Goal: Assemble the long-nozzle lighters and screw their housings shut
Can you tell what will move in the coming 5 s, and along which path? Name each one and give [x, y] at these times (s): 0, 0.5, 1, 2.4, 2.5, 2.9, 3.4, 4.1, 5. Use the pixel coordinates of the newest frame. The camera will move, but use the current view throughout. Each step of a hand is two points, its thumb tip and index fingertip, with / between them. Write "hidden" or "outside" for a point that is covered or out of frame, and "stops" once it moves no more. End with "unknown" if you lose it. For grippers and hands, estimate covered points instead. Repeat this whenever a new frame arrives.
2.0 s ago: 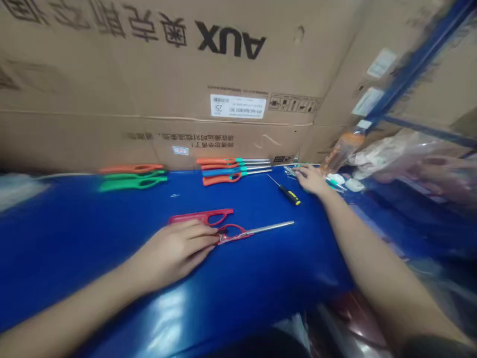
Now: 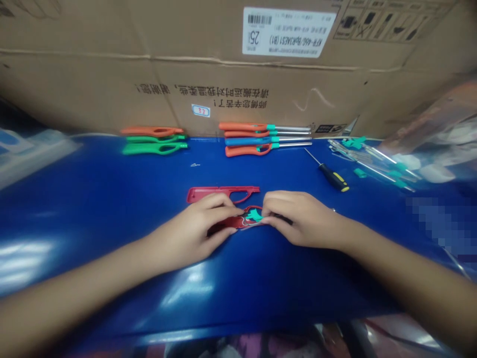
left hand: [234, 227]/[248, 219] [235, 231]/[248, 220] [234, 233]/[247, 222] [236, 237]/[252, 222] [236, 236]/[251, 222] [234, 236]/[251, 221] [237, 235]/[247, 228] [237, 235]/[246, 232] [235, 235]/[249, 229]
right hand: [264, 219]/[268, 223] [262, 222]/[264, 229] [261, 226]/[266, 233] [262, 226]/[265, 230] [262, 225]/[265, 229] [266, 227]/[261, 226] [269, 232]/[259, 230] [274, 237]/[260, 234] [274, 223]/[279, 226]

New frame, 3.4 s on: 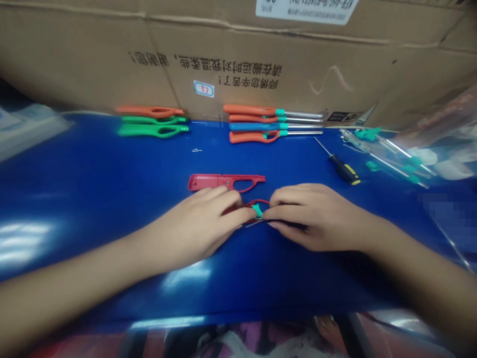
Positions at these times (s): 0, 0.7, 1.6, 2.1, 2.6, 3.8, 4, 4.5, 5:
red lighter housing with metal nozzle: [248, 215] [248, 214] [250, 214] [250, 214] [251, 214] [255, 210] [254, 210] [254, 210] [262, 211]
left hand: [241, 225]/[251, 217] [241, 225]/[250, 221] [239, 224]/[254, 219] [239, 224]/[254, 219] [238, 224]/[252, 219] [240, 220]/[253, 207] [240, 219]/[255, 209] [238, 218]/[256, 208] [234, 219]/[262, 205]
right hand: [275, 223]/[264, 221] [280, 228]/[265, 225] [281, 213]/[285, 217] [282, 213]/[284, 215] [284, 213]/[284, 215] [283, 210]/[282, 207] [275, 211]/[276, 211] [270, 214]/[273, 214] [367, 144]/[365, 141]

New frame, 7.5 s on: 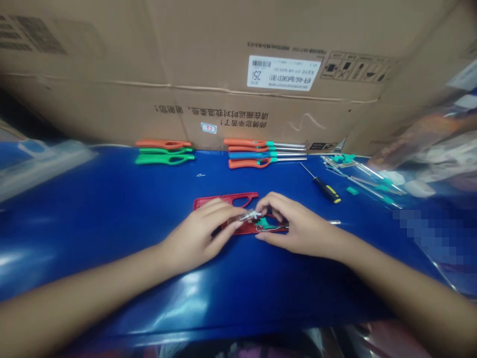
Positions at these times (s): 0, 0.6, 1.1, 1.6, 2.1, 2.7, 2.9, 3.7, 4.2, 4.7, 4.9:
clear lighter fuel tank: [250, 216] [243, 219] [244, 217] [243, 221] [238, 221] [237, 220] [237, 220] [238, 223] stops
right hand: [260, 234]/[256, 215] [257, 225]/[261, 228] [254, 223]/[259, 229] [256, 224]/[257, 228] [257, 223]/[255, 224] [257, 221]/[256, 226] [257, 221]/[256, 226] [258, 221]/[258, 227] stops

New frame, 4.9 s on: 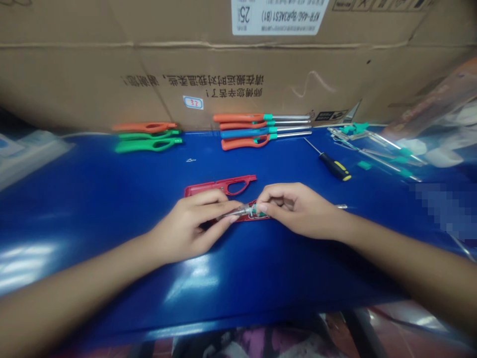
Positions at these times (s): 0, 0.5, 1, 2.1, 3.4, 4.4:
left hand: [234, 218]/[250, 208] [235, 219]/[249, 209] [236, 219]/[252, 209] [235, 215]/[246, 204] [235, 218]/[247, 207] [231, 217]/[239, 209]
right hand: [256, 207]/[258, 215] [255, 208]/[258, 216] [256, 209]/[259, 217] [256, 207]/[256, 209] [254, 205]/[255, 211] [264, 203]/[258, 201]

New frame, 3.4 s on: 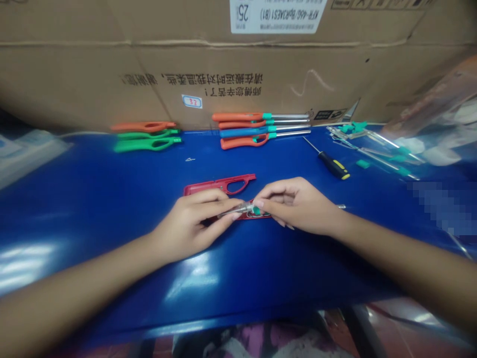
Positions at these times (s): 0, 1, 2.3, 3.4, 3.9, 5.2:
clear lighter fuel tank: [237, 209] [230, 210] [232, 212] [227, 211] hidden hidden
left hand: [235, 217]/[247, 205] [230, 216]/[239, 208] [228, 217]/[238, 215] [228, 222]/[240, 211] [235, 231]/[253, 211] [234, 229]/[254, 211]
right hand: [254, 204]/[254, 210] [264, 202]/[257, 200] [269, 235]/[240, 215] [268, 208]/[267, 209] [272, 207]/[267, 209] [276, 211]/[272, 214]

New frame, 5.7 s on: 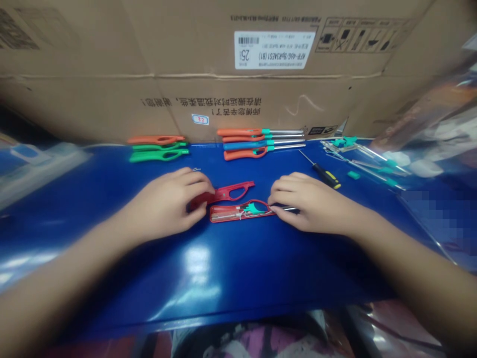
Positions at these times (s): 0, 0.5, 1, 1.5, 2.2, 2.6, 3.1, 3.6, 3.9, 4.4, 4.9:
red lighter housing with metal nozzle: [244, 212] [244, 211] [244, 214] [243, 212] [243, 212] [243, 211] [243, 209] [245, 208] [248, 206] [246, 198] [248, 203]
red housing cover half: [221, 194] [224, 184] [240, 203] [240, 207] [240, 207] [240, 206] [240, 204] [243, 204] [246, 202] [244, 194] [246, 198]
teal plastic trigger: [252, 209] [252, 209] [252, 209] [252, 209] [252, 209] [252, 202] hidden hidden hidden hidden [259, 199]
left hand: [207, 203]/[215, 198] [212, 197]/[217, 192] [229, 216]/[234, 199] [226, 218]/[233, 207] [226, 216]/[232, 205] [226, 215]/[230, 202] [230, 217]/[230, 206] [234, 218]/[234, 208] [229, 217]/[237, 205] [224, 208]/[229, 198] [228, 194]/[237, 198]
right hand: [274, 208]/[273, 210] [270, 201]/[256, 181] [261, 210]/[254, 194] [260, 215]/[253, 201] [259, 215]/[253, 202] [259, 215]/[252, 198] [261, 211]/[258, 203] [265, 209]/[263, 204] [269, 207]/[266, 203] [270, 199]/[272, 195] [263, 217]/[254, 193]

